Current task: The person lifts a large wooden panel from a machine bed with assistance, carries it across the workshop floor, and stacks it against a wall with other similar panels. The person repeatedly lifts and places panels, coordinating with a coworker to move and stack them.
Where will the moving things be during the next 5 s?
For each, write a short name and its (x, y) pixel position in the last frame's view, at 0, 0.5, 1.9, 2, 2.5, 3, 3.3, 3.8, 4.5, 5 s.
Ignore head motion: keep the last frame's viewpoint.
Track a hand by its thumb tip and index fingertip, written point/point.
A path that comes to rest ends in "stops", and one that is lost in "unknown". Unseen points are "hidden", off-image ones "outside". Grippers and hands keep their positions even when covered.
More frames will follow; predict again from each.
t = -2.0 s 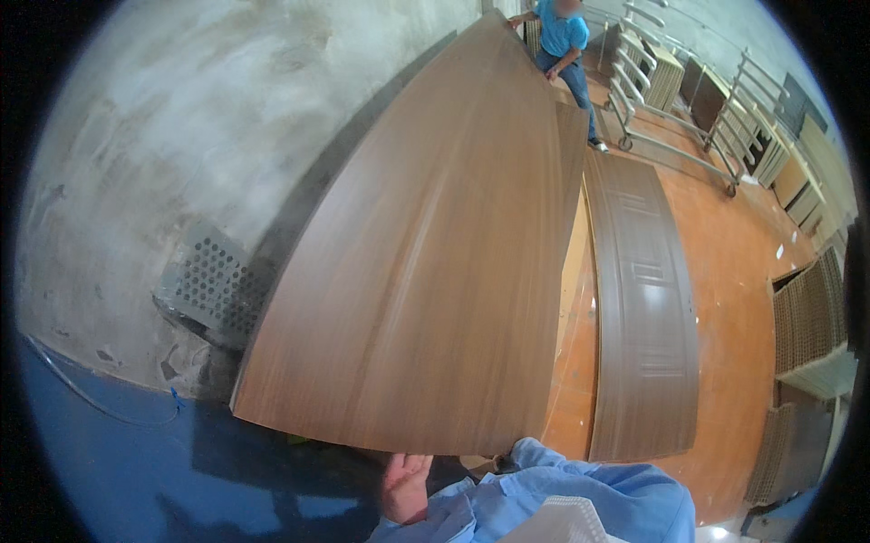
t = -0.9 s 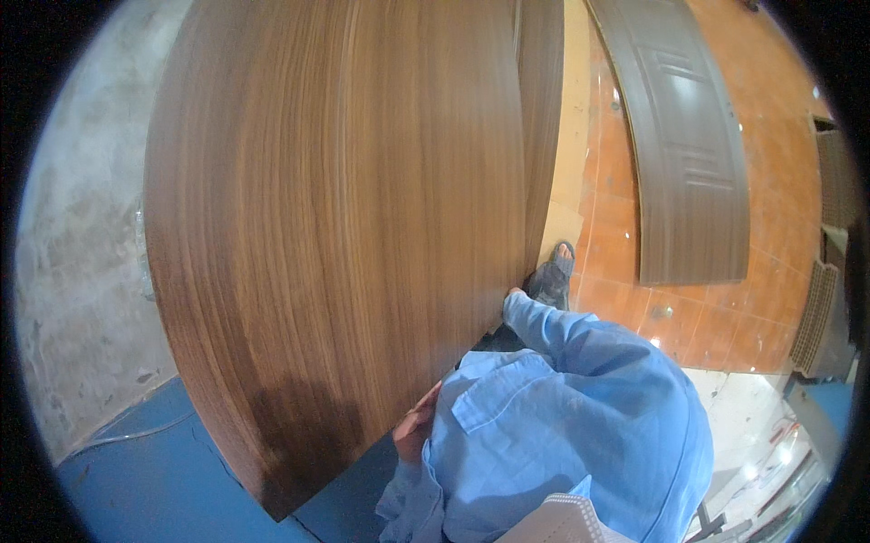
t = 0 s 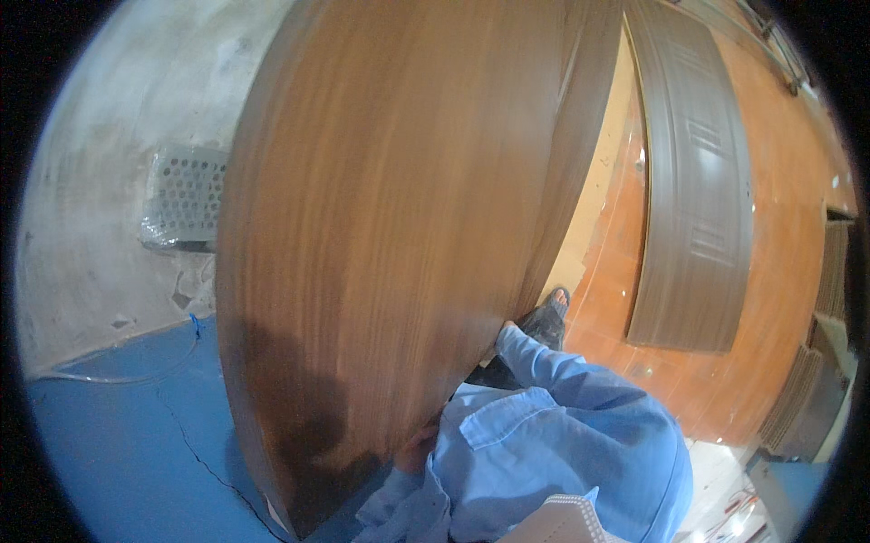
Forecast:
brown wood-grain door panel: (408, 190) (457, 171) (626, 171) (641, 171) (663, 177) (673, 150) (685, 146) (585, 86) (488, 90) (485, 105)
left hand: (430, 432)/(437, 412) (446, 420)/(450, 399) (514, 316)/(522, 320) (517, 316)/(525, 320) unknown
right hand: (497, 311)/(490, 323) (528, 260)/(537, 240) (694, 517)/(746, 426) (682, 540)/(741, 444) (756, 513)/(786, 434) (772, 496)/(790, 423) (779, 480)/(794, 418) (725, 380)/(724, 365) (564, 311)/(564, 318) (556, 305)/(563, 315)

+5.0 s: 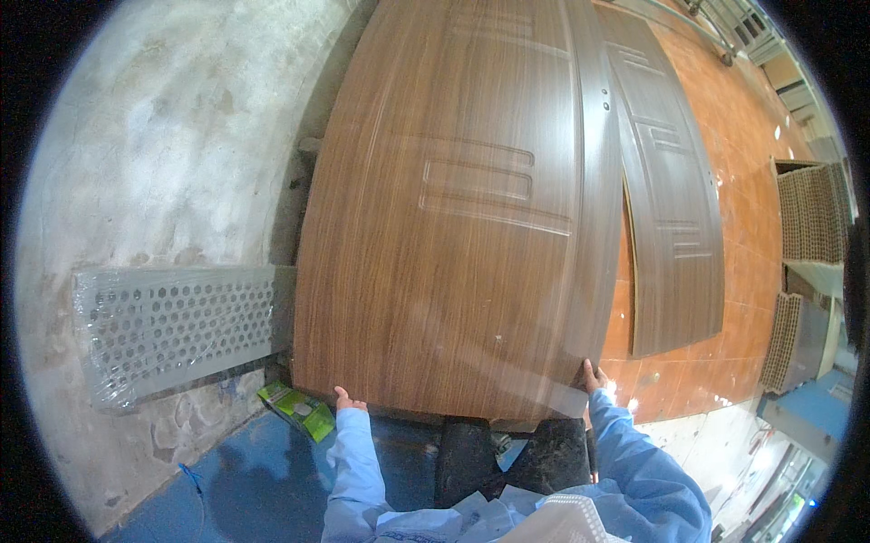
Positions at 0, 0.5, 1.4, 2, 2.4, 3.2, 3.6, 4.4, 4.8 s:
brown wood-grain door panel: (469, 156) (468, 176) (435, 240) (473, 203) (492, 191) (488, 178) (486, 201) (565, 149) (551, 159)
left hand: (334, 384)/(350, 383) (343, 376)/(357, 375) (305, 336)/(306, 345) (295, 336)/(297, 346) (378, 379)/(398, 374) (409, 383)/(411, 391) (413, 381)/(411, 390) (573, 290)/(576, 262) (562, 289)/(563, 259)
right hand: (587, 361)/(590, 365) (580, 365)/(586, 371) (588, 372)/(568, 381) (587, 383)/(564, 385) (567, 409)/(544, 394) (528, 406)/(511, 396) (520, 407)/(510, 395) (517, 394)/(502, 396) (575, 375)/(570, 373)

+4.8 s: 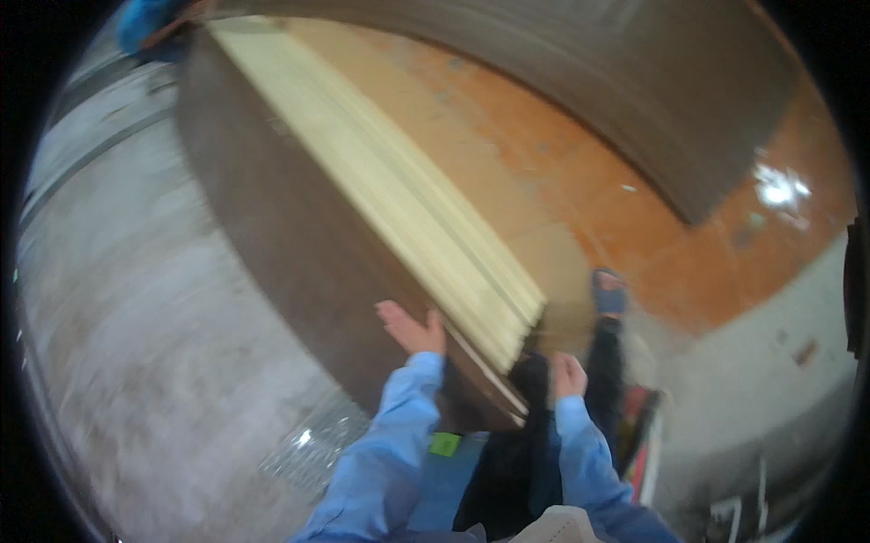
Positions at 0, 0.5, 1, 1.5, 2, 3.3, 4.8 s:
brown wood-grain door panel: (306, 238) (290, 247) stops
brown wood-grain door panel: (618, 54) (618, 54) (618, 54) (618, 54) (618, 54) (495, 112) (319, 364)
left hand: (433, 313)/(389, 304) (442, 310)/(396, 299) (441, 308)/(396, 296) (550, 274)/(544, 270) (681, 215)/(691, 221) (589, 439)/(589, 437) (403, 445)/(405, 441)
right hand: (560, 359)/(558, 356) (719, 433)/(718, 433) (773, 340)/(770, 334) unknown

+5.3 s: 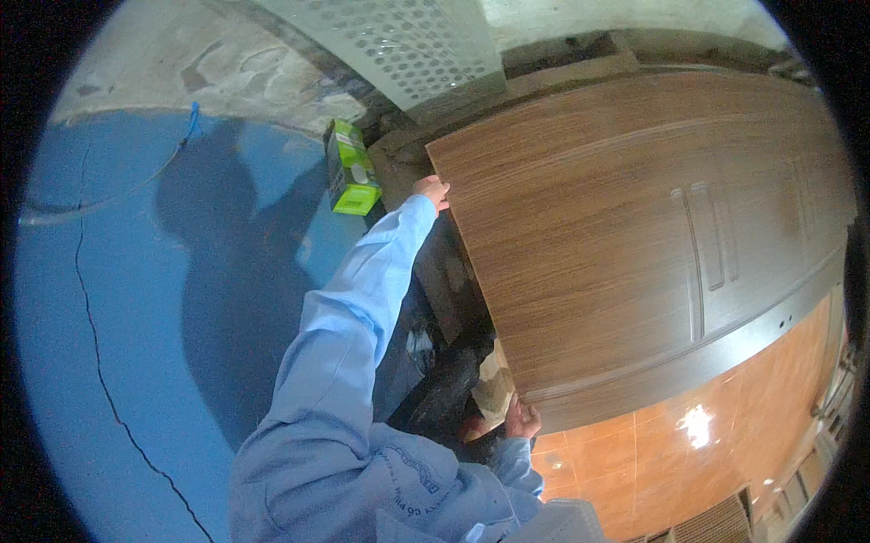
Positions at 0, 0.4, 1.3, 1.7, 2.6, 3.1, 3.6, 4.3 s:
brown wood-grain door panel: (659, 244) (676, 238) (684, 236) (679, 232) (760, 273) stops
left hand: (449, 184)/(438, 176) (418, 167)/(409, 159) (440, 129)/(425, 134) (442, 129)/(424, 128) (589, 386)/(618, 349) unknown
right hand: (532, 407)/(530, 395) (520, 405)/(519, 397) (546, 420)/(536, 405) (543, 415)/(532, 403) (548, 460)/(549, 457) (550, 466)/(550, 463) (556, 468)/(554, 466) (581, 500)/(577, 495)

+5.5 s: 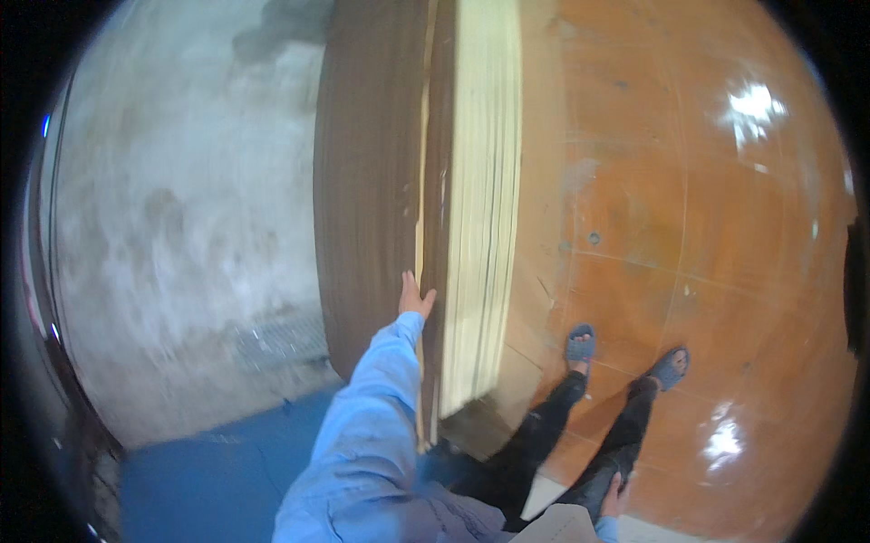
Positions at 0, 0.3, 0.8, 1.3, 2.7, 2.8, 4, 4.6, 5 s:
brown wood-grain door panel: (374, 170) (374, 170) (374, 170) (375, 288) (394, 240) (395, 241) (273, 286) (297, 297) (326, 316)
left hand: (433, 295)/(407, 275) (464, 446)/(465, 439) (418, 426)/(415, 430) (359, 397)/(367, 401) (369, 367)/(386, 369) (367, 368)/(384, 369) (271, 410)/(272, 397) (289, 412)/(298, 406) (312, 425)/(321, 425)
right hand: (621, 476)/(627, 472) (668, 449)/(665, 454) (674, 428)/(681, 426) (439, 388)/(468, 393) (456, 424)/(455, 420) (457, 425)/(457, 420) (389, 389)/(393, 388) (381, 382)/(387, 381) (376, 379)/(385, 378)

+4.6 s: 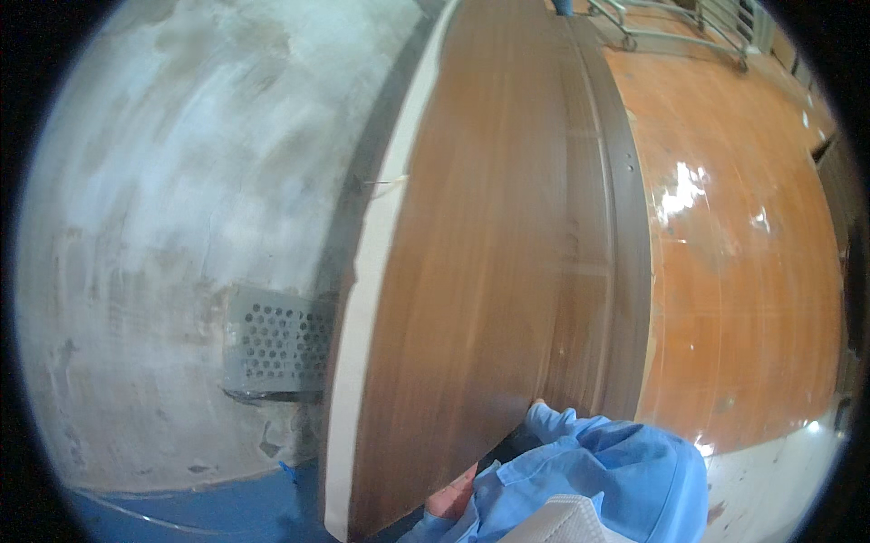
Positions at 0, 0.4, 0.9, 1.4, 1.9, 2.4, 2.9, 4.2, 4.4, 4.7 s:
brown wood-grain door panel: (462, 231) (537, 254) (613, 241) (640, 192) (644, 229) (646, 183) (563, 180) (527, 259) (539, 245) (543, 245)
left hand: (437, 460)/(455, 443) (495, 474)/(510, 468) (531, 475)/(539, 463) (523, 396)/(534, 398) (544, 390)/(550, 394) (542, 393)/(542, 399) (454, 392)/(457, 392) (434, 420)/(434, 417) (433, 416)/(432, 414) (439, 413)/(437, 413)
right hand: (542, 390)/(537, 396) (545, 383)/(541, 387) (591, 378)/(586, 362) (688, 416)/(680, 353) (701, 467)/(709, 382) (785, 410)/(783, 388) (695, 363)/(693, 366) (618, 416)/(616, 426) (610, 423)/(609, 427) (609, 425)/(609, 427)

